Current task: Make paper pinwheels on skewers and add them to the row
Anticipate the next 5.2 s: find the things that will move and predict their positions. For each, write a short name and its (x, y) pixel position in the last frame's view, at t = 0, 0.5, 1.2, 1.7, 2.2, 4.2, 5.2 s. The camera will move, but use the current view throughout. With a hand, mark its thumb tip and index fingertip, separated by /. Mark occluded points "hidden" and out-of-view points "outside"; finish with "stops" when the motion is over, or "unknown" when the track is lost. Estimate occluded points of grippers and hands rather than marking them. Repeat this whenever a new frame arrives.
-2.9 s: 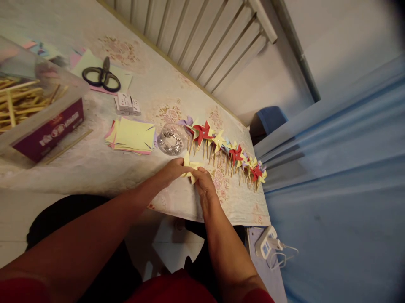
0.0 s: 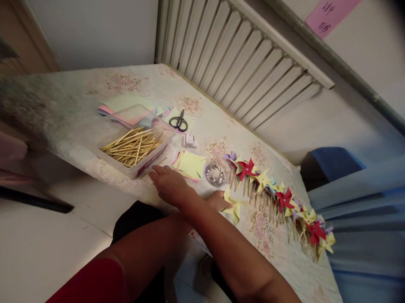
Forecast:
yellow paper pinwheel: hidden (234, 210) (236, 202) stops
wooden skewer: hidden hidden (259, 219) (261, 222) (262, 221) (257, 229) (257, 230)
right hand: (156, 180)/(151, 180) (142, 187)/(143, 188) (259, 213)/(257, 208) (263, 212)/(261, 218) stops

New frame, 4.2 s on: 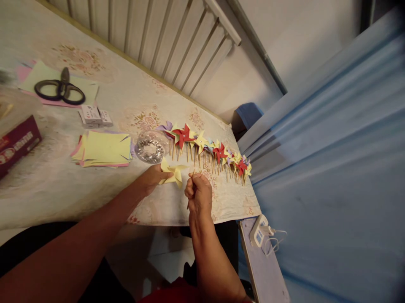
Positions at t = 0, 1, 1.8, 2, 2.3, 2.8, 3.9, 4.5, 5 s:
yellow paper pinwheel: (174, 173) (173, 172) (173, 173) (173, 172) (172, 172) (168, 173) (155, 185) stops
wooden skewer: (190, 189) (191, 189) (191, 189) (190, 188) (190, 187) (190, 191) (224, 211) (226, 210) (227, 211)
left hand: (177, 175)/(177, 172) (177, 176)/(176, 172) (176, 175)/(176, 172) (176, 175)/(176, 171) (176, 175)/(176, 171) (172, 175)/(170, 171) (160, 190)/(155, 180) (158, 189)/(154, 179) (157, 189)/(154, 178)
right hand: (193, 174)/(191, 177) (194, 174)/(192, 177) (194, 174)/(193, 177) (193, 174)/(191, 176) (193, 174)/(192, 176) (201, 185)/(202, 186) (225, 202)/(220, 192) (226, 204)/(226, 199) (227, 205)/(226, 200)

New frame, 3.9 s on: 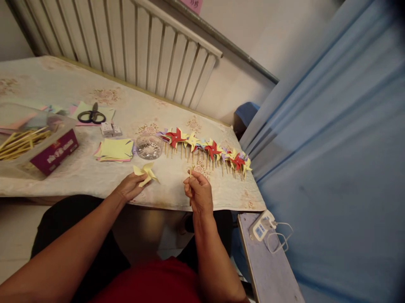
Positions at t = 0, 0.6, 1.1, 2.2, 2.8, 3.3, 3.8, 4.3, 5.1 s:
right hand: (189, 178)/(190, 173) (191, 180)/(194, 177) (192, 180)/(195, 179) (192, 181)/(195, 182) (195, 177)/(195, 183) (196, 177)/(195, 182) (195, 179)/(194, 182) (196, 180)/(194, 182) (196, 181)/(195, 185)

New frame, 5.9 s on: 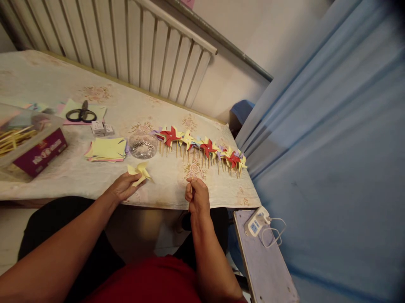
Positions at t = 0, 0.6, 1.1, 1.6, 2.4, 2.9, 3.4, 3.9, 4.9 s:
right hand: (192, 180)/(189, 180) (191, 180)/(188, 180) (191, 182)/(188, 182) (189, 182)/(187, 181) (183, 186)/(186, 177) (184, 184)/(186, 182) (185, 183)/(187, 184) (185, 185)/(186, 183) (189, 184)/(190, 187)

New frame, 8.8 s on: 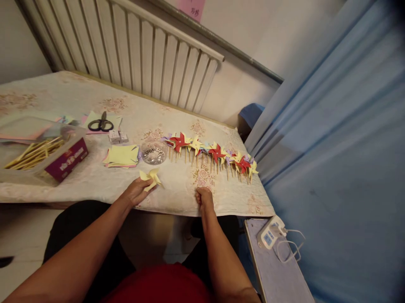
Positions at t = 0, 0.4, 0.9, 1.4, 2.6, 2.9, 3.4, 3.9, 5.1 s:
yellow paper pinwheel: (151, 178) (152, 179) (151, 179) (152, 178) (152, 180) (159, 186) (168, 197) (167, 204) (169, 205)
wooden skewer: hidden hidden hidden hidden (198, 204) (193, 206) (185, 209) (177, 207) hidden
left hand: (155, 182)/(153, 175) (155, 181)/(153, 174) (156, 181)/(153, 174) (155, 181)/(153, 174) (156, 183)/(154, 176) (163, 190)/(162, 183) (172, 197)/(165, 197) (172, 203)/(163, 202) (172, 202)/(164, 201)
right hand: (196, 188)/(200, 192) (197, 188)/(200, 192) (197, 189)/(198, 189) (198, 188)/(199, 190) (195, 191)/(199, 192) (190, 196)/(193, 193) (181, 201)/(182, 194) (174, 206)/(176, 201) (171, 207)/(174, 204)

